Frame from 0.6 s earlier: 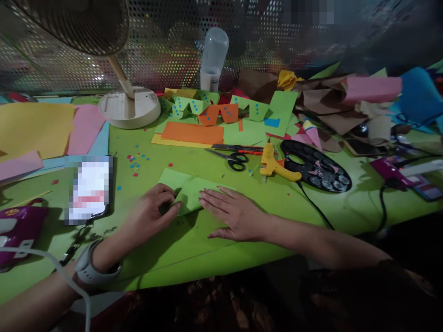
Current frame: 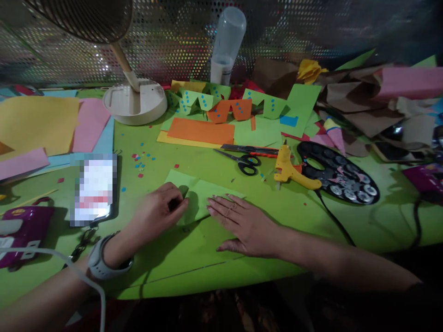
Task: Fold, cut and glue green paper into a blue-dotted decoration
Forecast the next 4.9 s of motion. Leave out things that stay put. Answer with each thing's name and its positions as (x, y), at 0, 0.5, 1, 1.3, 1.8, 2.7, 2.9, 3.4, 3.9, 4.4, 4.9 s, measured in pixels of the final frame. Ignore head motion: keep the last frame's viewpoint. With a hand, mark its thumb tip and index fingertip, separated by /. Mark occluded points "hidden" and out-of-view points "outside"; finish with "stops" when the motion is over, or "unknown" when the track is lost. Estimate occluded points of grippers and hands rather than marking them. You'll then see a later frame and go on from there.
left hand: (187, 201)/(178, 211) (187, 200)/(179, 210) (189, 204)/(197, 190) (200, 227)/(202, 191) (200, 229)/(206, 194) (199, 232)/(207, 194) (198, 232)/(207, 195) (201, 235)/(205, 196) (199, 232)/(208, 194) (199, 234)/(207, 194) (199, 253)/(213, 206)

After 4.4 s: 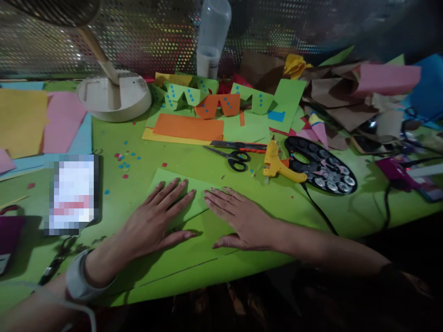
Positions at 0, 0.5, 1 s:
left hand: (190, 234)/(196, 193) (190, 253)/(202, 204) (184, 264)/(204, 213)

